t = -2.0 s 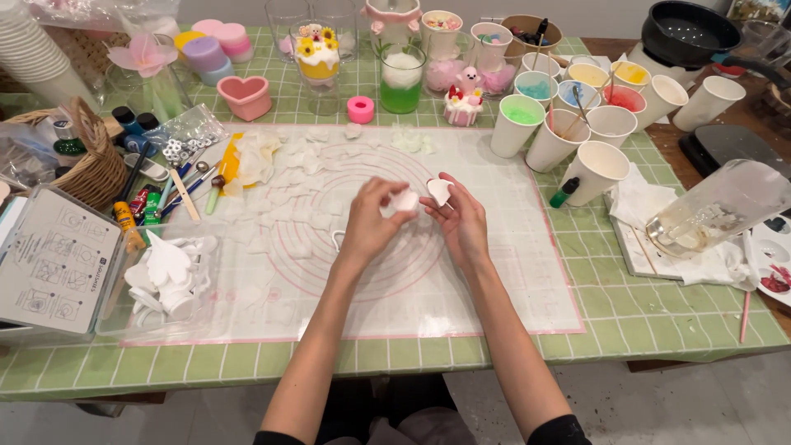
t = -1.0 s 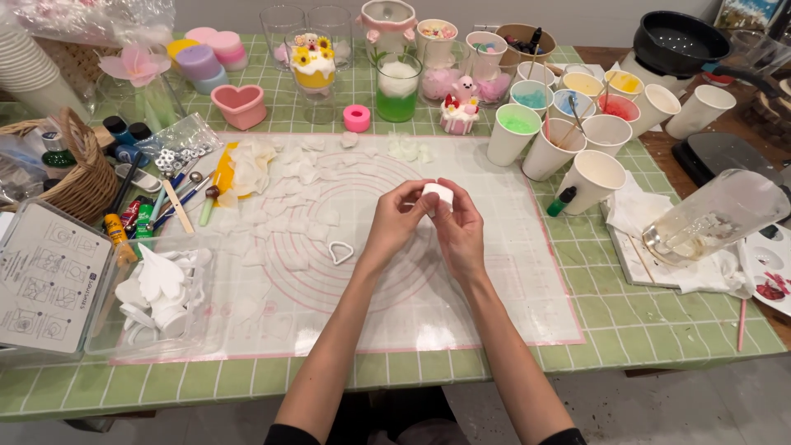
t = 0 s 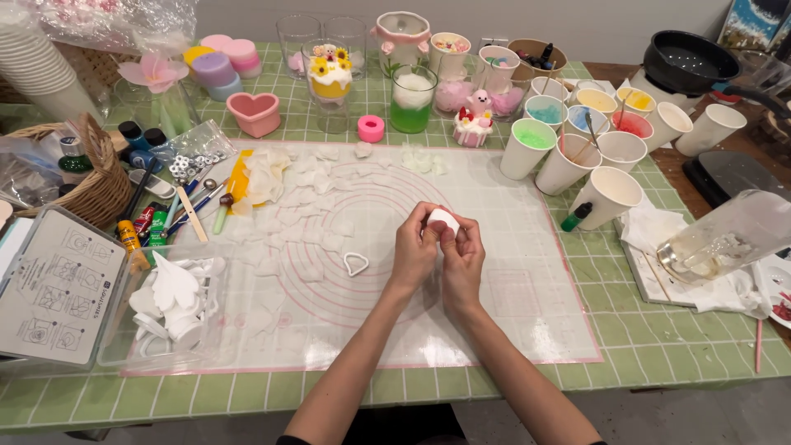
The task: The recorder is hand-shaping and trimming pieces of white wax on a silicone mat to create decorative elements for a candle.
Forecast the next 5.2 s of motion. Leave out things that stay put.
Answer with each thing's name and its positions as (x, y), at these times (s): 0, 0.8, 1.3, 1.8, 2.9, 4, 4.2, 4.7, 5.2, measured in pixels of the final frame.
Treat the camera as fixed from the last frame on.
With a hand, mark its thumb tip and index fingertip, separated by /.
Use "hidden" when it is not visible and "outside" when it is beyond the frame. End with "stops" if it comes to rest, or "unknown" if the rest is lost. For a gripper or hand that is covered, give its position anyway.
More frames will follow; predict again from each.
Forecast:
white silicone petal mold, convex half: (444, 218) (446, 219) (434, 207) (438, 219) (436, 215) (391, 219) stops
white silicone petal mold, concave half: (449, 225) (451, 227) (441, 216) (444, 220) (441, 222) (444, 228) (449, 237) stops
thin translucent wax petal: hidden hidden hidden hidden hidden (425, 208) (419, 216) stops
left hand: (439, 222)/(445, 217) (443, 220)/(441, 225) (441, 214)/(439, 203) (449, 221)/(443, 222) (432, 210)/(440, 214) (416, 208)/(415, 208) (407, 207)/(407, 215) (412, 214)/(414, 219) (414, 210)/(414, 214)
right hand: (445, 227)/(445, 217) (450, 226)/(448, 224) (458, 218)/(445, 195) (463, 218)/(438, 211) (450, 216)/(436, 197) (460, 214)/(444, 208) (429, 224)/(433, 220) stops

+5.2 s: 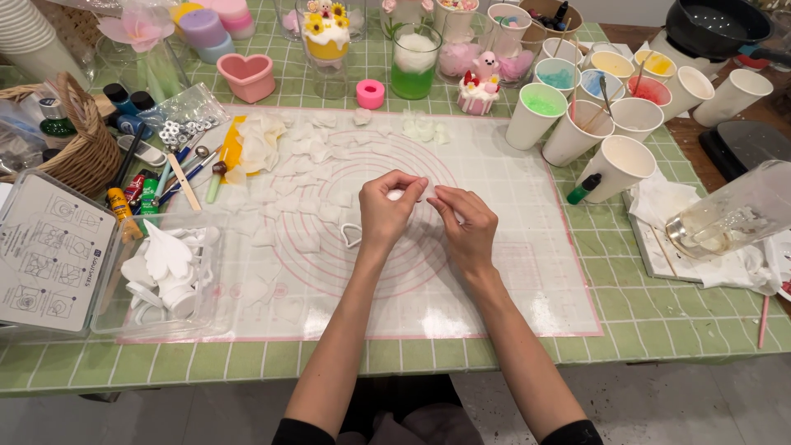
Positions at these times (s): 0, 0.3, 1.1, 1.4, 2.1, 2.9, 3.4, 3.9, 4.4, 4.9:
white silicone petal mold, convex half: (394, 194) (396, 195) (390, 182) hidden hidden hidden hidden (385, 203) (369, 189) (398, 199)
white silicone petal mold, concave half: (457, 216) (459, 219) (461, 216) (444, 203) (420, 205) (410, 222) (414, 211) (407, 218) (414, 211) (418, 207)
thin translucent wax petal: (428, 192) (429, 192) (429, 185) (305, 207) hidden hidden hidden hidden hidden hidden
thin translucent wax petal: hidden hidden hidden hidden hidden (408, 219) (413, 208) (407, 214) (414, 208) (418, 205)
left hand: (423, 180)/(422, 184) (425, 179)/(423, 184) (421, 176)/(414, 174) (304, 202)/(296, 200) (268, 268)/(267, 254) (408, 216)/(404, 211) (403, 208)/(402, 205) (397, 213)/(398, 203) (370, 188)/(377, 169) (399, 204)/(396, 189)
right hand: (434, 199)/(437, 190) (435, 200)/(437, 190) (435, 197)/(434, 190) (447, 188)/(434, 175) (430, 201)/(414, 188) (424, 198)/(398, 211) (414, 217)/(399, 202) (409, 222)/(395, 203) (422, 211)/(405, 198) (435, 200)/(412, 194)

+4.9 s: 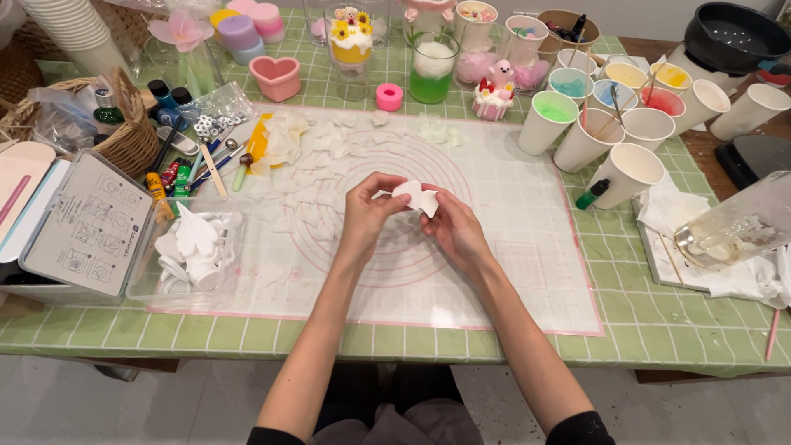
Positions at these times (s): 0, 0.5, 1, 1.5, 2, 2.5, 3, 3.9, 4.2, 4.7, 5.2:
white silicone petal mold, convex half: (405, 192) (418, 198) (396, 191) (402, 206) (414, 199) (426, 192) (439, 185) (470, 197) (478, 206) (460, 184) (450, 193)
white silicone petal mold, concave half: (425, 201) (429, 204) (428, 198) (431, 205) (429, 204) (427, 205) (440, 192) (472, 202) (479, 213) (460, 191) (455, 200)
left hand: (406, 197)/(404, 182) (423, 203)/(420, 193) (419, 188)/(417, 180) (425, 205)/(424, 194) (419, 197)/(419, 186) (423, 202)/(428, 189) (432, 195)/(427, 173) (458, 204)/(467, 193) (467, 216)/(473, 203) (457, 199)/(454, 183) (443, 194)/(445, 187)
right hand: (441, 195)/(420, 189) (446, 192)/(422, 187) (445, 192)/(423, 192) (447, 194)/(421, 186) (450, 192)/(424, 185) (444, 191)/(422, 196) (441, 195)/(433, 180) (479, 201)/(473, 197) (481, 205)/(468, 192) (469, 196)/(464, 179) (449, 207)/(454, 181)

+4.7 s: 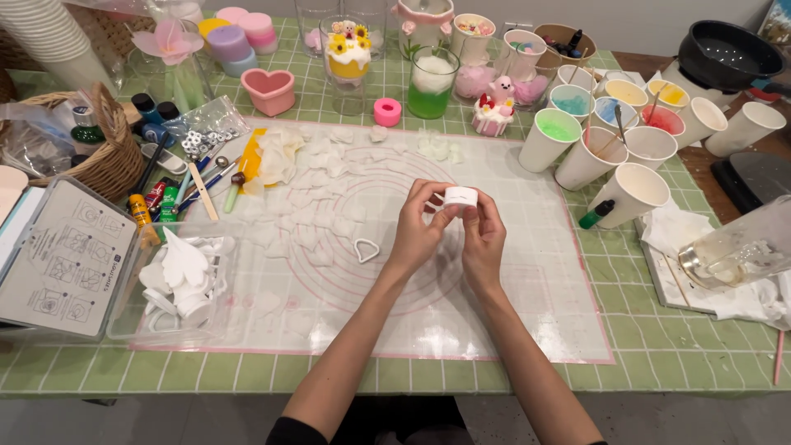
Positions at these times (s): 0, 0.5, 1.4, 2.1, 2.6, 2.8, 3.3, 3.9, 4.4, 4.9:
white silicone petal mold, convex half: (461, 193) (450, 202) (441, 201) (440, 210) (440, 211) (439, 210) (446, 208) (423, 186) (420, 194) (418, 201)
white silicone petal mold, concave half: (461, 200) (455, 209) (446, 207) (446, 212) (445, 213) (443, 212) (446, 220) (448, 211) (455, 212) (456, 229)
left hand: (458, 208)/(455, 192) (444, 203)/(446, 196) (445, 205)/(442, 201) (446, 217)/(440, 209) (443, 216)/(440, 209) (439, 215)/(438, 208) (452, 214)/(452, 183) (420, 180)/(420, 176) (443, 210)/(443, 200) (426, 202)/(425, 203)
right hand: (470, 205)/(464, 188) (450, 215)/(454, 190) (443, 218)/(447, 200) (445, 219)/(449, 218) (448, 220)/(450, 220) (447, 220)/(449, 219) (462, 209)/(444, 195) (466, 207)/(450, 192) (466, 211)/(458, 199) (452, 210)/(445, 216)

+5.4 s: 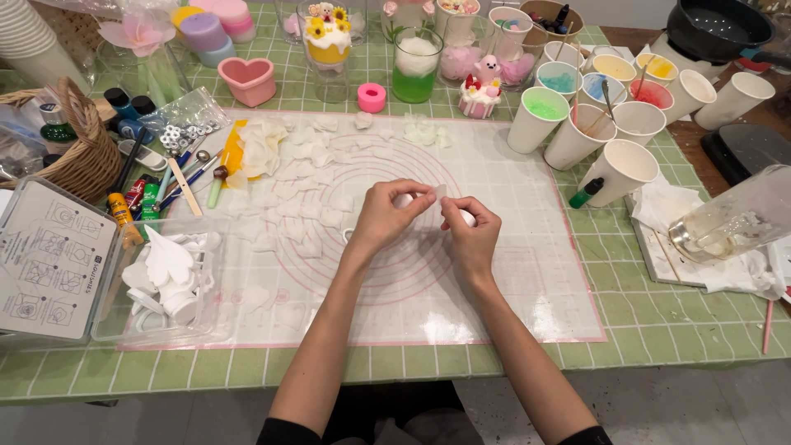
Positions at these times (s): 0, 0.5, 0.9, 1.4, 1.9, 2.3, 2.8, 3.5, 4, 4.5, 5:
white silicone petal mold, convex half: (405, 198) (397, 197) (390, 197) (392, 197) (387, 199) (397, 204) (402, 204) (404, 205) (400, 202) (406, 204) (343, 197)
white silicone petal mold, concave half: (466, 218) (465, 219) (439, 234) (436, 237) (437, 231) (456, 222) (462, 220) (461, 222) (467, 218) (463, 222) (469, 218)
left hand: (431, 197)/(430, 191) (417, 179)/(416, 195) (417, 192)/(418, 191) (422, 192)/(423, 192) (423, 196)/(425, 194) (423, 196)/(421, 194) (428, 197)/(429, 193) (432, 199)/(437, 195) (425, 187)/(435, 183) (437, 195)/(435, 198) (414, 177)/(420, 189)
right hand: (444, 200)/(442, 209) (445, 201)/(442, 208) (440, 201)/(420, 216) (440, 205)/(427, 219) (442, 204)/(428, 215) (430, 208)/(426, 201) (441, 204)/(436, 194) (438, 206)/(431, 197) (445, 200)/(434, 201) (439, 204)/(429, 202) (448, 199)/(436, 201)

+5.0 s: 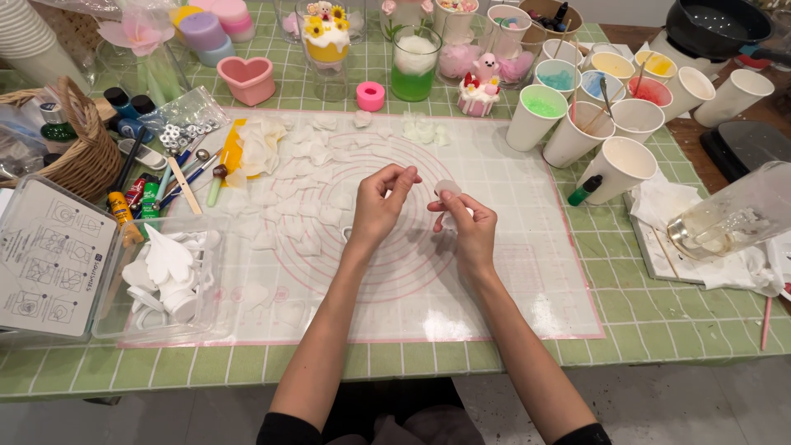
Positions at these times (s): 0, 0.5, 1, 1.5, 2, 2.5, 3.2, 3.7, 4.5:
white silicone petal mold, convex half: (342, 192) (274, 185) hidden hidden hidden hidden (378, 189) (372, 186) (403, 198)
white silicone petal mold, concave half: (467, 213) (442, 214) (456, 218) (378, 225) (394, 208) (402, 194) (410, 192) (417, 192) (413, 205)
thin translucent wax petal: (446, 189) (418, 205) hidden hidden hidden hidden hidden hidden hidden
thin translucent wax petal: hidden hidden hidden (351, 222) (391, 206) (400, 192) (411, 190) (417, 189) hidden
left hand: (413, 172)/(419, 184) (296, 182)/(298, 171) (240, 284)/(249, 280) (340, 221)/(339, 218) (384, 206)/(382, 201) (395, 188)/(390, 186) (400, 192)/(398, 183) (367, 182)/(373, 161) (412, 209)/(415, 186)
right hand: (446, 194)/(435, 196) (416, 208)/(414, 216) (435, 226)/(436, 221) (384, 216)/(372, 214) (411, 197)/(389, 192) (417, 186)/(396, 178) (414, 193)/(411, 174) (425, 195)/(421, 176) (431, 192)/(411, 181)

